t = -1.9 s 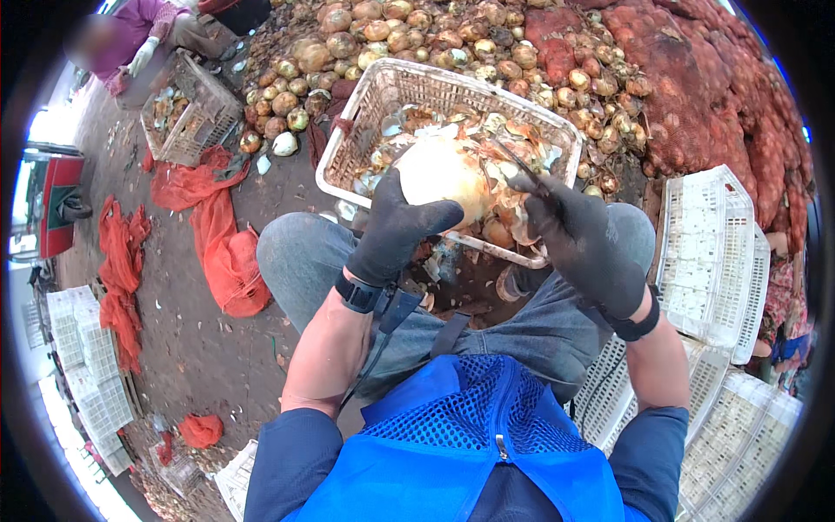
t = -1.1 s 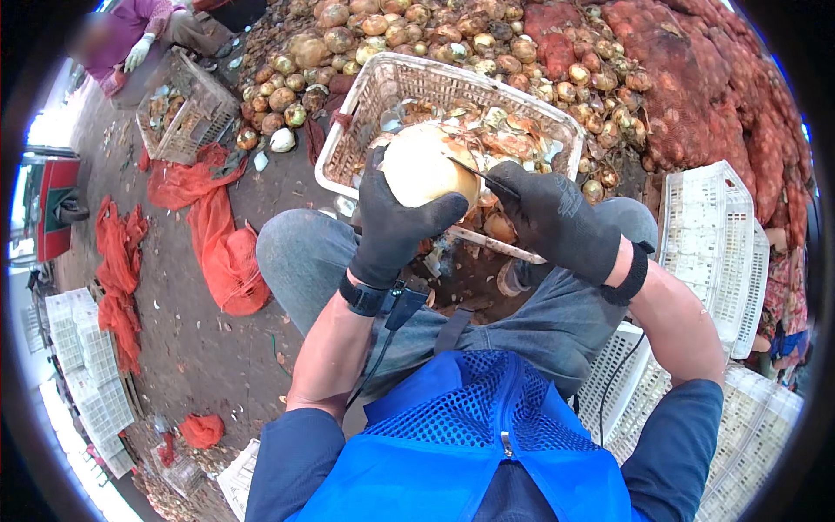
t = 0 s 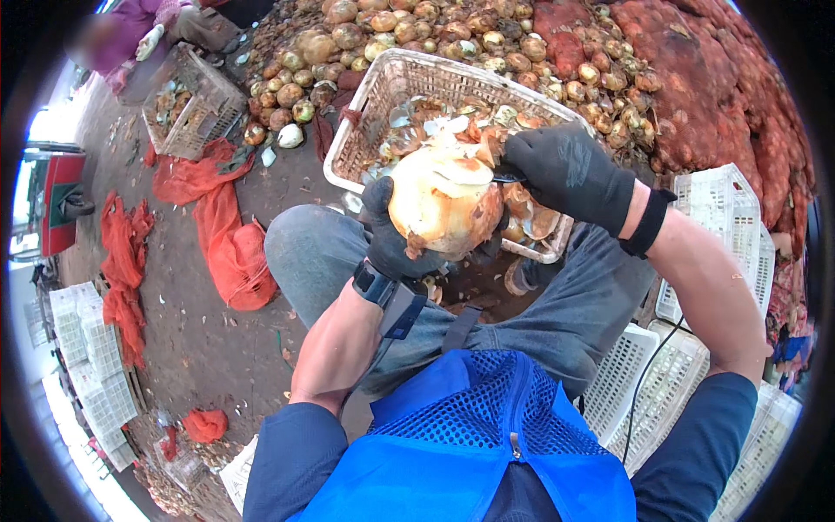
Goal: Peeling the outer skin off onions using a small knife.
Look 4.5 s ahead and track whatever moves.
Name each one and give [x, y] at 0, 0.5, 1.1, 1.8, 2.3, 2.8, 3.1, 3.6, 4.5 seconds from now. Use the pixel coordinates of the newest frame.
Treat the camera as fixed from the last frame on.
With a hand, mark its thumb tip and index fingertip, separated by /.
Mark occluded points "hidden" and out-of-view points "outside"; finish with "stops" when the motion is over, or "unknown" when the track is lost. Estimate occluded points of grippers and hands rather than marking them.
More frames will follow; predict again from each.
small knife: [500, 177] [503, 180] [508, 149] [569, 65] [551, 157] [559, 117] [528, 195] [514, 172] [494, 183]
large pale onion: [445, 200] [450, 203] [464, 198] [480, 213] [490, 172] [460, 160] [424, 140] [445, 161] [436, 153]
left hand: [372, 176]/[449, 151] [385, 182]/[451, 166] [410, 189]/[479, 166] [495, 244]/[482, 177] [456, 160]/[462, 133] [454, 177]/[458, 144] [379, 145]/[414, 119] [464, 184]/[431, 135] [442, 166]/[431, 131]
right hand: [519, 167]/[503, 150] [514, 171]/[499, 153] [517, 191]/[509, 180] [541, 92]/[540, 111] [534, 177]/[525, 155] [542, 137]/[526, 154] [505, 214]/[505, 219] [516, 203]/[518, 210] [506, 212]/[499, 182]

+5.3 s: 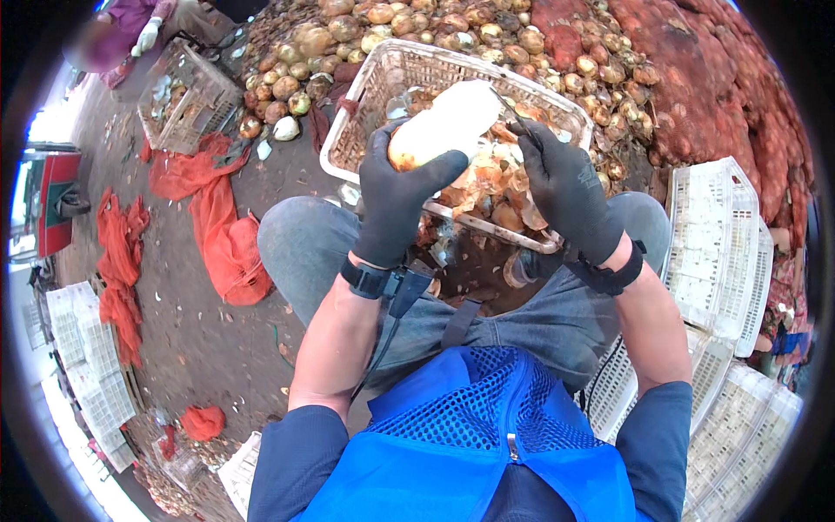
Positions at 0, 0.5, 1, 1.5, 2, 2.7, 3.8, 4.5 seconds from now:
small knife: [518, 120] [577, 125] [543, 128] [537, 130] [536, 168] [510, 152] [513, 163] [537, 141]
large pale onion: [433, 138] [451, 138] [472, 152] [474, 159] [463, 154] [457, 149] [452, 144] [496, 170]
left hand: [453, 154]/[424, 124] [434, 148]/[452, 123] [458, 159]/[469, 136] [455, 167]/[461, 136] [449, 175]/[462, 157] [457, 179]/[442, 123] [426, 157]/[445, 125] [472, 168]/[479, 159]
right hand: [524, 144]/[521, 132] [553, 134]/[536, 141] [528, 144]/[512, 149] [521, 159]/[511, 152] [545, 192]/[535, 172] [505, 174]/[501, 169] [512, 184]/[505, 174] [501, 174]/[508, 123]

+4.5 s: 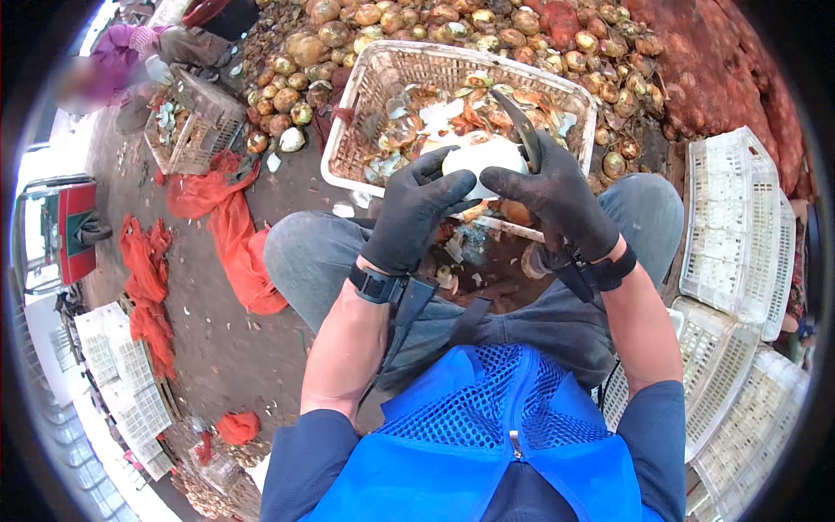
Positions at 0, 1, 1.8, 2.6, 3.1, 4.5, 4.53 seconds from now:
small knife: [524, 133] [527, 137] [528, 133] [543, 132] [545, 134] [556, 130] [555, 130]
large pale onion: [485, 168] [494, 167] [499, 169] [507, 163] [506, 162] [515, 149] [514, 150]
left hand: [460, 169]/[470, 157] [460, 172]/[467, 161] [459, 186]/[455, 184] [467, 162]/[469, 166] [460, 164]/[459, 173] [478, 156]/[456, 135] [485, 160]/[462, 137]
right hand: [486, 174]/[494, 116] [503, 174]/[504, 116] [489, 190]/[514, 135] [506, 169]/[516, 124] [509, 167]/[519, 132] [540, 139]/[540, 115] [538, 139]/[540, 114]

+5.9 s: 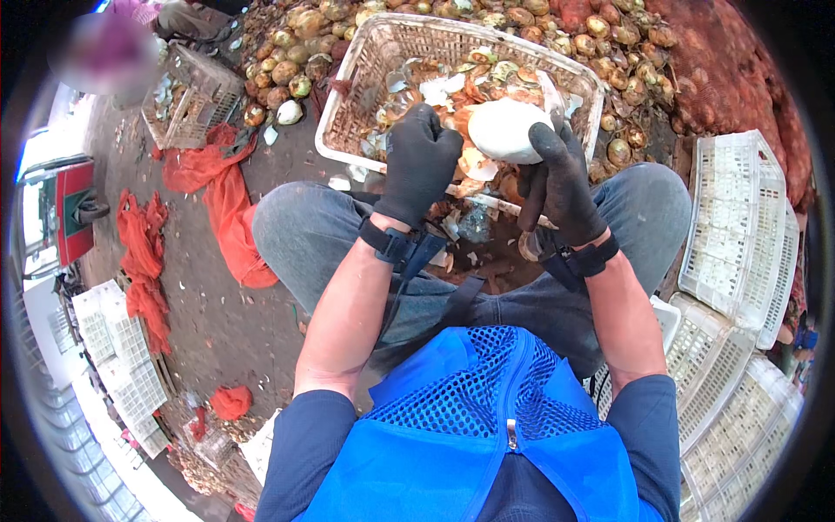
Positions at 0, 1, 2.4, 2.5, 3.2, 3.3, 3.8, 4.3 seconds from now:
small knife: [553, 107] [546, 117] [545, 112] [546, 111] [530, 116] [528, 114] [527, 113] [539, 105]
large pale onion: [510, 130] [503, 141] [500, 148] [501, 148] [497, 144] [497, 147] [498, 145] [506, 145]
left hand: [449, 133]/[439, 141] [458, 143]/[468, 117] [458, 138]/[458, 138] [457, 139]/[456, 139] [456, 147]/[468, 128] [459, 150]/[470, 130] [458, 149]/[463, 126] [471, 155]/[462, 112]
right hand: [539, 123]/[518, 116] [508, 149]/[525, 103] [513, 155]/[523, 104] [514, 154]/[525, 104] [492, 164]/[514, 96] [492, 165]/[514, 97] [490, 161]/[514, 95] [494, 161]/[532, 85]

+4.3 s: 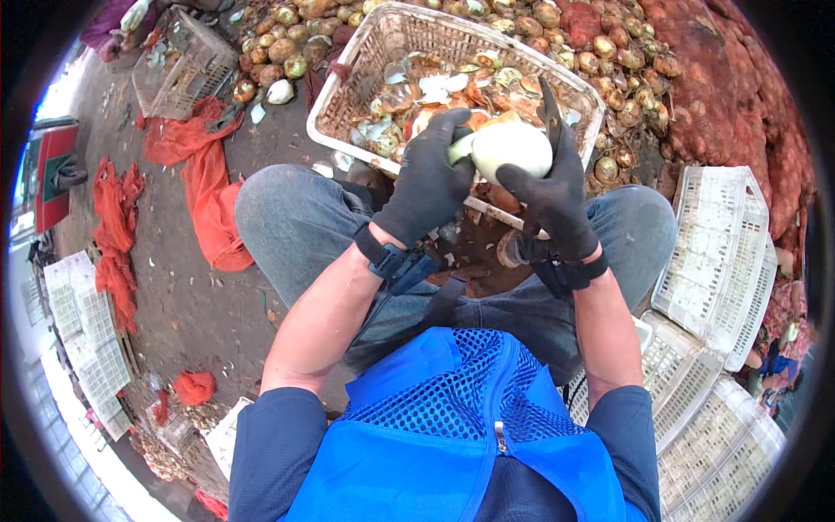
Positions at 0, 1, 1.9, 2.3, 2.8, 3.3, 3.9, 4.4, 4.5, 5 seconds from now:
small knife: [552, 117] [545, 109] [544, 115] [538, 195] [583, 190] [686, 292] [687, 231] [685, 198] [653, 184] hidden
large pale onion: [511, 151] [517, 153] [513, 165] [536, 129] [605, 120] [729, 255] hidden hidden hidden hidden
left hand: [473, 157]/[470, 113] [463, 131]/[460, 127] [480, 149]/[483, 141] [463, 140]/[460, 125] [472, 119]/[449, 93] [449, 138]/[441, 117] [456, 151]/[445, 131] [440, 146]/[435, 127] [445, 146]/[440, 128] [446, 132]/[440, 127]
right hand: [501, 167]/[545, 97] [549, 156]/[525, 127] [532, 172]/[533, 101] [589, 129]/[533, 109] [660, 140]/[590, 91] [749, 291]/[732, 239] [700, 403]/[690, 394] [670, 207]/[665, 204] [648, 192]/[646, 192] [627, 125]/[628, 107]

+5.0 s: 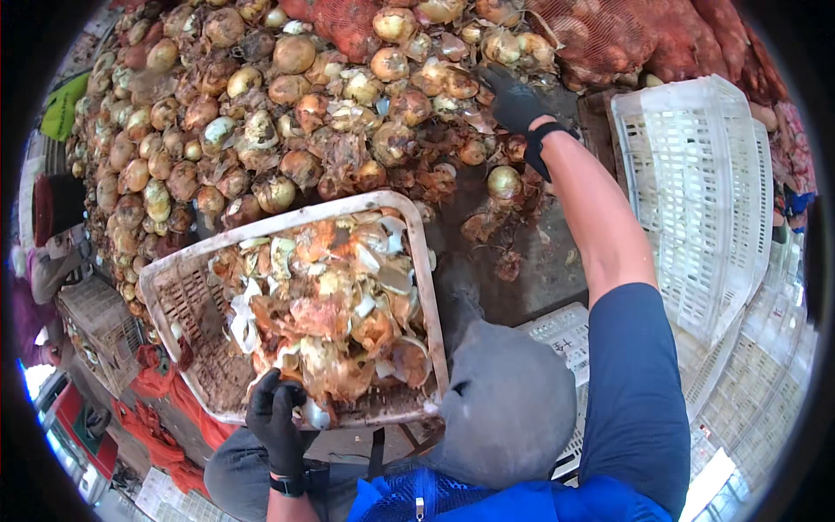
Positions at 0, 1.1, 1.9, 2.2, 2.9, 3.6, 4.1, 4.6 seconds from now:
small knife: hidden hidden [634, 155] outside [365, 482] [314, 517] [311, 500] [306, 506]
large reddish-brown onion: [502, 50] [511, 103] [535, 230] outside outside outside outside [293, 517]
left hand: [280, 391]/[275, 375] [294, 377]/[290, 361] [406, 453]/[294, 342] outside/[289, 520] outside/[280, 518] outside/[237, 504] outside/[263, 492] [251, 521]/[256, 483]
right hand: [496, 101]/[482, 73] [499, 93]/[523, 96] [643, 230]/[551, 167] outside/[378, 478] [362, 488]/[359, 464] outside/[342, 521] [347, 503]/[317, 504] [311, 504]/[279, 504]

